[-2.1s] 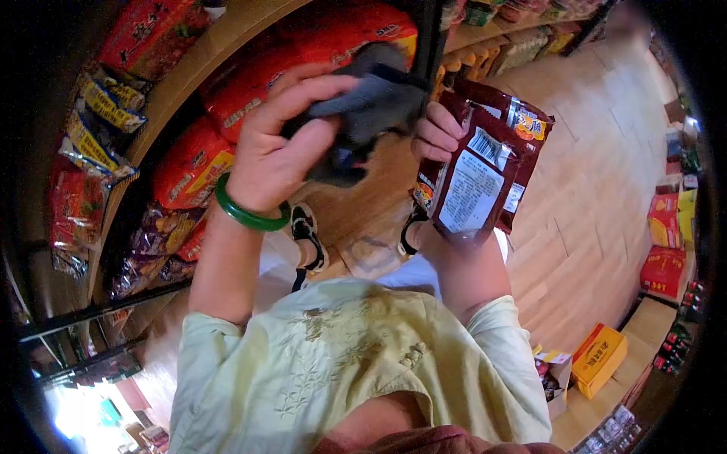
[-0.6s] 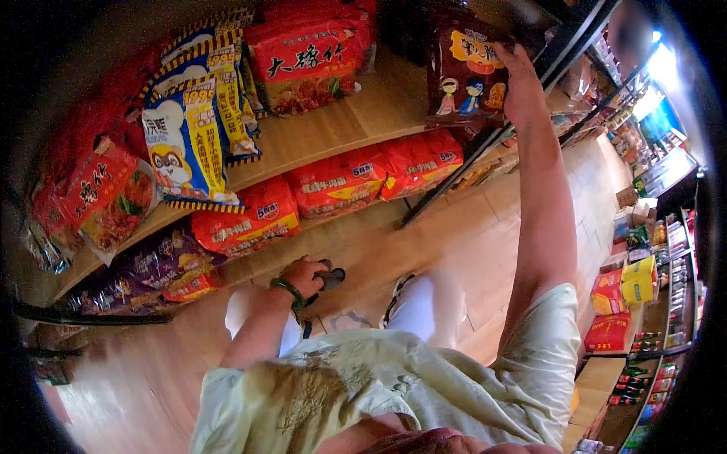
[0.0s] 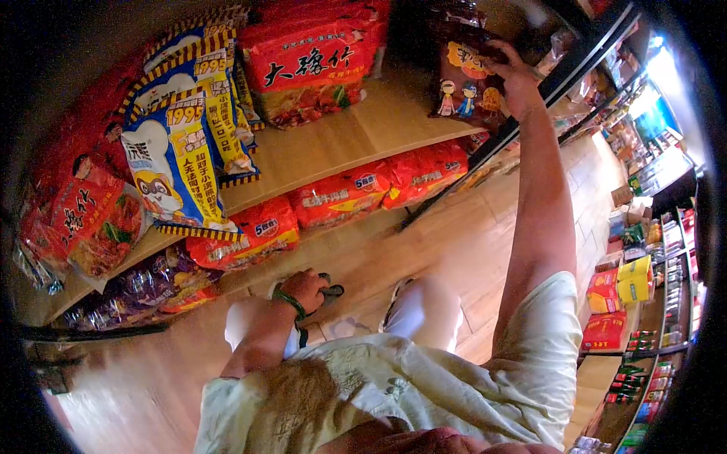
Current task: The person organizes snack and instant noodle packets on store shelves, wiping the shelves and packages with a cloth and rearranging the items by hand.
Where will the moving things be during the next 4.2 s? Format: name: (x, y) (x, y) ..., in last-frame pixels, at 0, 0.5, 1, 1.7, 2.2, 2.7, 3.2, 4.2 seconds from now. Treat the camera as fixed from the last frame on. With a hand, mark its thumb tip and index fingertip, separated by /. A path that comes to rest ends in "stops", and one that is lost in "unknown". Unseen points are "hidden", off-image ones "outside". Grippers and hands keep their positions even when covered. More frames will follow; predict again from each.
bunch of brown snack packets: (469, 77) (471, 61) (470, 66) (474, 54) (464, 38) (464, 41) (458, 41) (470, 29)
right hand: (488, 67)/(484, 47) (500, 40)/(497, 27) (487, 39)/(514, 25) (447, 74)/(511, 61) (435, 62)/(502, 45) (451, 77)/(493, 56) (455, 76)/(477, 70) outside

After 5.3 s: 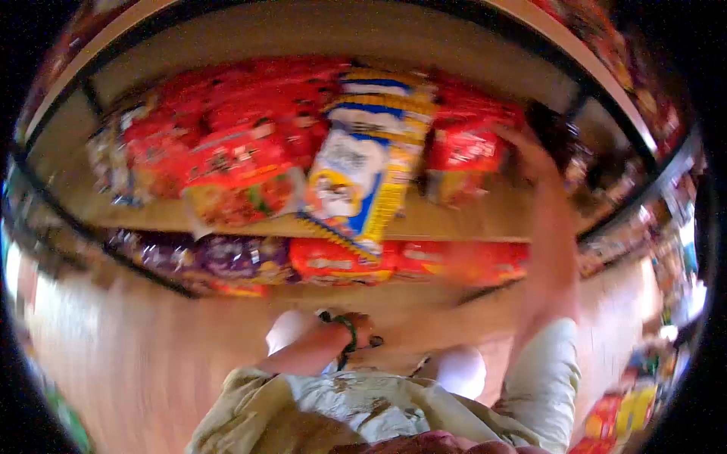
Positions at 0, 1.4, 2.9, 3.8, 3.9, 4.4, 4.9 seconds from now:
gray cleaning cloth: (374, 340) (373, 342) (473, 188) (491, 171) (490, 183) (447, 158) (516, 155)
bunch of red noodle packets: (468, 148) (523, 203) (546, 370) (539, 362) (539, 366) (540, 368) (547, 366)
left hand: (362, 341)/(366, 336) (366, 332)/(375, 326) (460, 202)/(458, 187) (515, 208)/(514, 189) (515, 228)/(515, 211) (445, 187)/(438, 169) (510, 172)/(502, 158)
right hand: (494, 126)/(502, 107) (568, 183)/(578, 183) (579, 368)/(580, 368) (576, 361)/(577, 362) (578, 363)/(579, 364) (574, 369)/(574, 372) (575, 364)/(576, 369)

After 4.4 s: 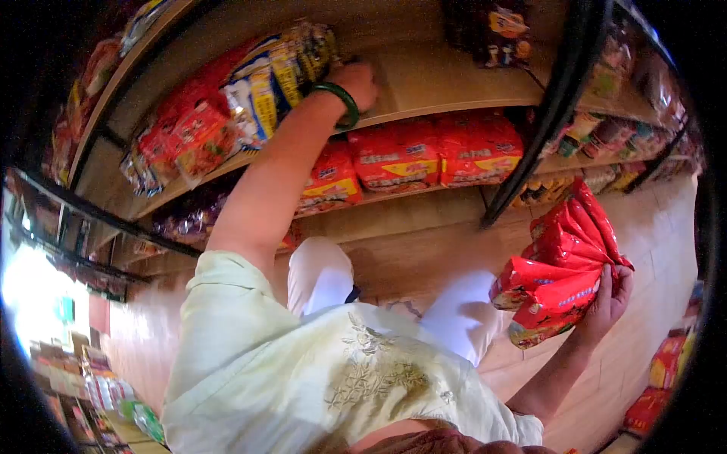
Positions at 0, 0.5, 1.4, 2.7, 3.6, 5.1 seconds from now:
gray cleaning cloth: (361, 64) (452, 35) (364, 258) (389, 260) (391, 263) (382, 268)
bunch of red noodle packets: (559, 267) (570, 264) (527, 191) (433, 43) (409, 43) (395, 20)
left hand: (369, 87)/(363, 76) (450, 53)/(442, 46) (356, 236)/(380, 232) (384, 250)/(394, 249) (388, 251)/(396, 251) (388, 261)/(393, 260)
right hand: (610, 267)/(611, 271) (611, 258)/(614, 266) (613, 146)/(618, 138) (440, 1)/outside (431, 18)/(462, 11) (370, 57)/(357, 25)

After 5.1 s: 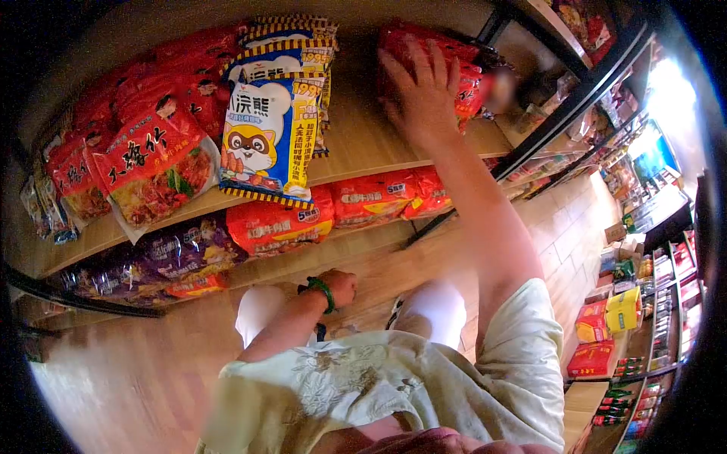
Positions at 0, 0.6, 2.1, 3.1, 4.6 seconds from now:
left hand: (351, 290)/(352, 288) (352, 292)/(351, 291) (348, 296)/(348, 293) (341, 304)/(343, 300) (339, 311)/(340, 305)
right hand: (392, 96)/(394, 60) (444, 104)/(461, 87) (350, 64)/(352, 59) (457, 32)/(455, 25) (457, 122)/(469, 105)

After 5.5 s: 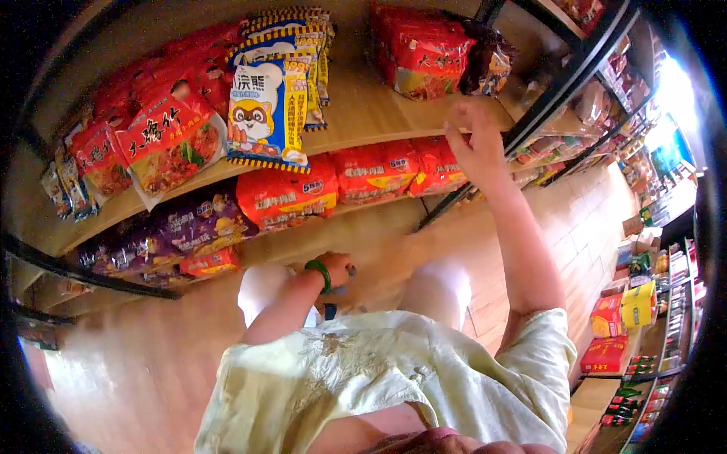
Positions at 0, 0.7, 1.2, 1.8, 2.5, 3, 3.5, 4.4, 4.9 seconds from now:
gray cleaning cloth: (346, 272) (333, 284) hidden hidden hidden hidden hidden hidden hidden
bunch of blue-yellow raccoon snack packets: (267, 108) (267, 108) (264, 93) (276, 91) (275, 94) (286, 84) (477, 85) (501, 94) (499, 92)
left hand: (344, 272)/(349, 268) (330, 272)/(331, 269) (331, 282)/(331, 277) (330, 284)/(334, 279) (327, 285)/(331, 279) (330, 285)/(332, 280) (331, 289)/(338, 280) (341, 284)/(345, 281) (339, 286)/(342, 281)
right hand: (450, 124)/(458, 110) (348, 216)/(351, 193) (269, 127)/(288, 101) (275, 111)/(334, 53) (270, 110)/(278, 76) (275, 101)/(316, 56) (477, 102)/(498, 83) (489, 90)/(529, 116) (488, 105)/(512, 108)

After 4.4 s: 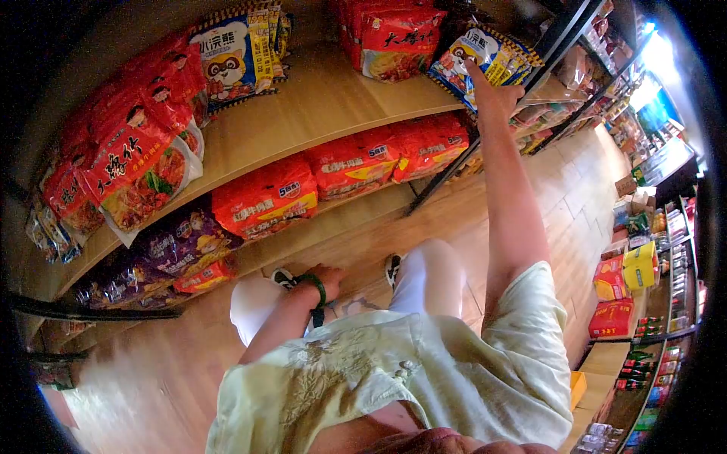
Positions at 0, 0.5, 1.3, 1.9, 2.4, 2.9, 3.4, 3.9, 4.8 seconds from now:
gray cleaning cloth: hidden hidden hidden (301, 276) (300, 278) (303, 277) (326, 266) (289, 277) (257, 65)
bunch of blue-yellow raccoon snack packets: (239, 54) (239, 54) (239, 54) (237, 57) (234, 64) (259, 55) (387, 88) (422, 216) (390, 222)
left hand: (335, 284)/(340, 279) (334, 286)/(336, 280) (332, 283)/(337, 274) (332, 291)/(335, 282) (335, 286)/(339, 282) (336, 287)/(338, 279) (323, 274)/(327, 266) (256, 256)/(274, 240) (258, 77)/(251, 71)
right hand: (467, 63)/(513, 87) (467, 79)/(494, 79) (309, 83)/(332, 50) (242, 54)/(249, 28) (226, 47)/(242, 28) (275, 22)/(295, 20) (436, 67)/(426, 56) (443, 203)/(428, 199) (422, 213)/(409, 214)

